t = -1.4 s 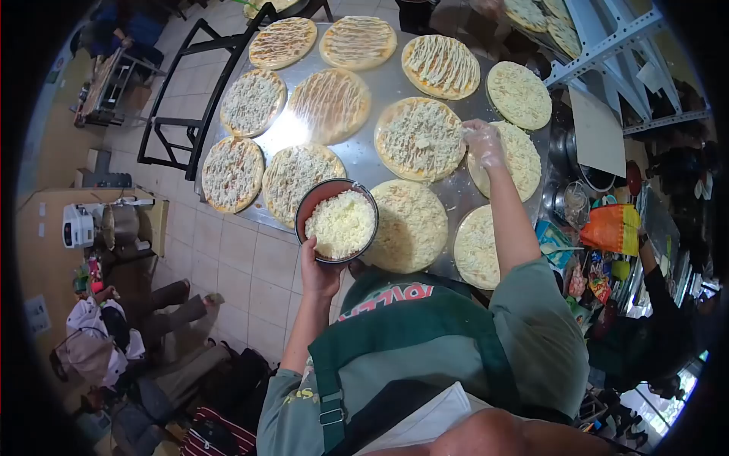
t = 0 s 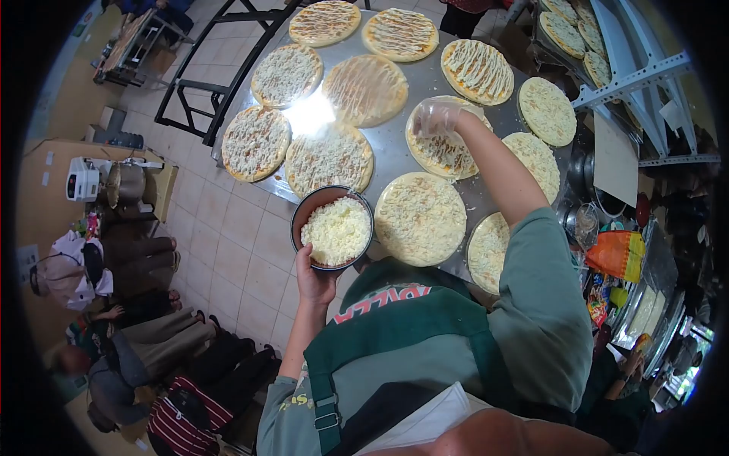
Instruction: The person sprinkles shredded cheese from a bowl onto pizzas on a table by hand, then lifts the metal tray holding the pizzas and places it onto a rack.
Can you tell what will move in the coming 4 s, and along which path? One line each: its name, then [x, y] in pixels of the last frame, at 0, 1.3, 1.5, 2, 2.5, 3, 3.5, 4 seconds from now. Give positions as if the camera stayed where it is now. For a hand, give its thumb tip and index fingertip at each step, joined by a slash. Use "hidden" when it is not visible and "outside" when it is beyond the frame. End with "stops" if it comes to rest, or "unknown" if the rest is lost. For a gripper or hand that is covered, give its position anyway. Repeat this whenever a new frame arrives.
red and black bowl of shredded cheese: hidden hidden hidden [335, 234] [310, 248] [283, 249] [287, 175] [263, 163]
right hand: [424, 134]/[417, 132] [471, 120]/[467, 111] [465, 123]/[462, 115] [356, 212]/[349, 201] [307, 267]/[309, 243] [278, 274]/[272, 258] [313, 124]/[313, 113] [347, 91]/[351, 89]

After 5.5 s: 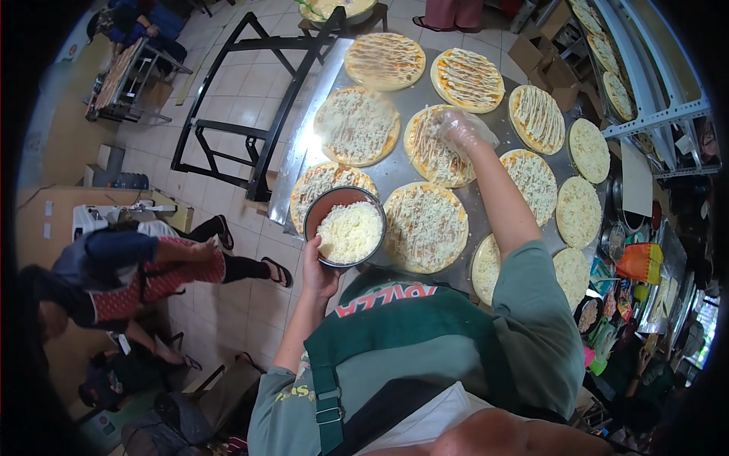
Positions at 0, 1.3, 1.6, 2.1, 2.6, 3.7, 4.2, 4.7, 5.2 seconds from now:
red and black bowl of shredded cheese: [345, 227] [391, 173] [368, 188] [354, 194] [353, 198] [357, 207] [375, 197] [383, 194] [395, 193]
left hand: [316, 236]/[335, 226] [366, 173]/[371, 171] [340, 190]/[358, 185] [323, 200]/[342, 193] [325, 203]/[343, 196] [327, 211]/[347, 207] [349, 203]/[352, 194] [363, 201]/[360, 186] [368, 194]/[375, 188]
right hand: [441, 133]/[436, 123] [422, 135]/[417, 127] [437, 113]/[434, 112] [424, 135]/[417, 132] [428, 134]/[418, 129] [478, 130]/[479, 124] [446, 161]/[445, 152] [387, 227]/[384, 203] [424, 165]/[420, 158]

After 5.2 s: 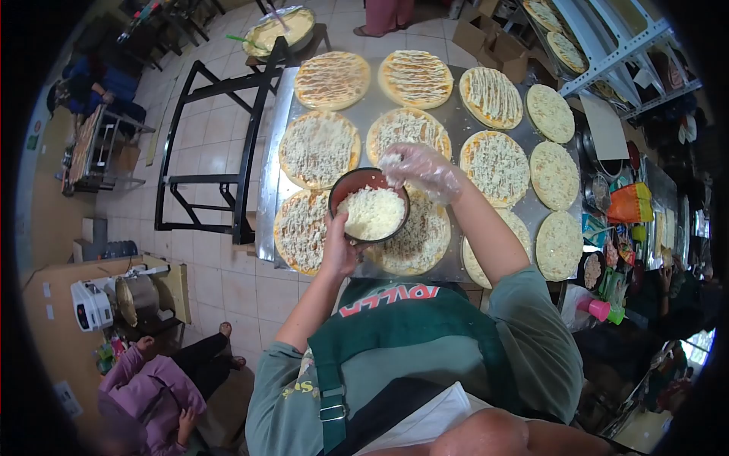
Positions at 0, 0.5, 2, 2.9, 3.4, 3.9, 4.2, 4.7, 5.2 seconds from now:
red and black bowl of shredded cheese: [369, 205] [322, 225] [323, 232] [318, 236] [267, 293] [224, 340] [217, 338] [233, 332] [188, 323]
left hand: [343, 213]/[349, 205] [297, 238]/[313, 227] [297, 244]/[313, 233] [292, 253]/[308, 238] [249, 317]/[258, 297] [213, 358]/[219, 339] [205, 355]/[212, 336] [228, 350]/[232, 336] [186, 340]/[189, 326]
right hand: [388, 173]/[383, 167] [429, 119]/[428, 114] [441, 155]/[445, 154] [402, 184]/[396, 160] [338, 232]/[322, 206] [270, 339]/[256, 325] [278, 340]/[270, 329] [295, 284]/[291, 276] [231, 257]/[230, 250]

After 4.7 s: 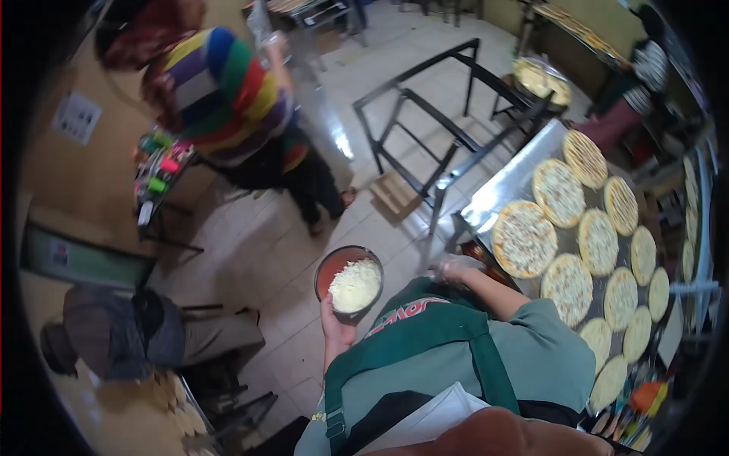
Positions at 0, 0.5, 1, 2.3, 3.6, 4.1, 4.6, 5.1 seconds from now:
red and black bowl of shredded cheese: [350, 282] [293, 227] [233, 209] [259, 47] outside outside [525, 6] [579, 41]
left hand: [327, 295]/[340, 283] [275, 243]/[287, 231] [220, 222]/[231, 216] [249, 48]/[258, 49] outside outside [525, 0]/[526, 7] [582, 36]/[581, 43]
right hand: [432, 282]/[429, 272] [392, 207]/[389, 201] [377, 196]/[379, 194] [366, 113]/[369, 112] [407, 48]/[408, 52] [437, 57]/[438, 59] [498, 49]/[496, 52] [492, 58]/[490, 59]

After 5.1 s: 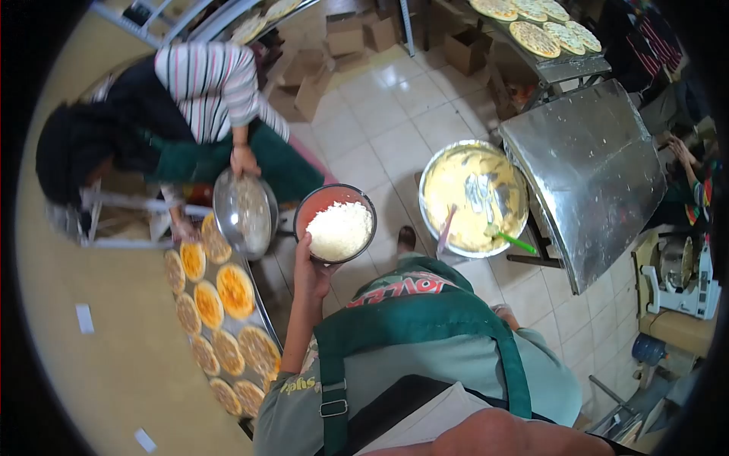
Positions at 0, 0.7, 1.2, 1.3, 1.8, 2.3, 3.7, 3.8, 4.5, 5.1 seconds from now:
red and black bowl of shredded cheese: [335, 223] [476, 84] [461, 22] [451, 21] [436, 9] outside outside outside outside outside
left hand: [305, 234]/[321, 225] [458, 70]/[464, 80] [448, 12]/[448, 14] [436, 11]/[440, 15] [421, 1]/[432, 9] outside outside outside outside outside
right hand: [490, 310]/[490, 310] [500, 291]/[499, 289] [476, 16]/[480, 17] [455, 12]/[462, 11] [431, 9]/[435, 10] outside outside outside outside outside

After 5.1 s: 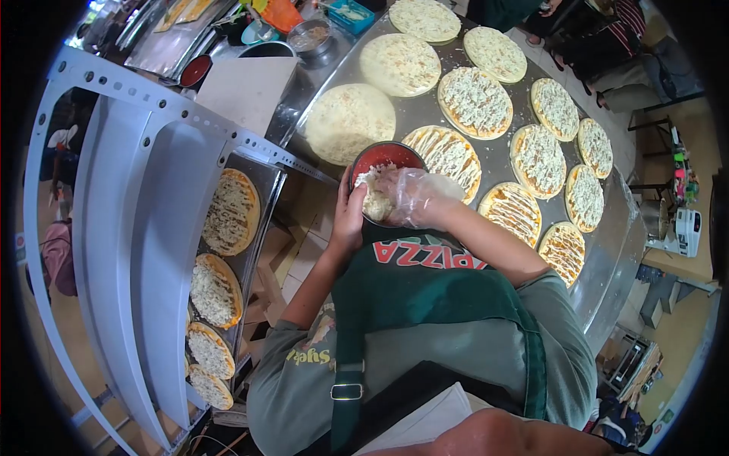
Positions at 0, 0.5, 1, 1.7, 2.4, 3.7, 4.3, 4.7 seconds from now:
red and black bowl of shredded cheese: [386, 182] [392, 180] [343, 185] [338, 195] [330, 198] [350, 189] [397, 186] [402, 194]
left hand: [361, 186]/[359, 168] [364, 177]/[362, 168] [313, 194]/[327, 183] [308, 205]/[321, 194] [299, 209]/[311, 198] [319, 197]/[325, 186] [371, 188]/[373, 170] [375, 185]/[378, 171]
right hand: [385, 214]/[380, 187] [434, 155]/[430, 150] [451, 140]/[448, 133] [439, 145]/[433, 140] [427, 157]/[423, 151] [460, 153]/[463, 149] [375, 223]/[371, 209] [398, 226]/[405, 202]

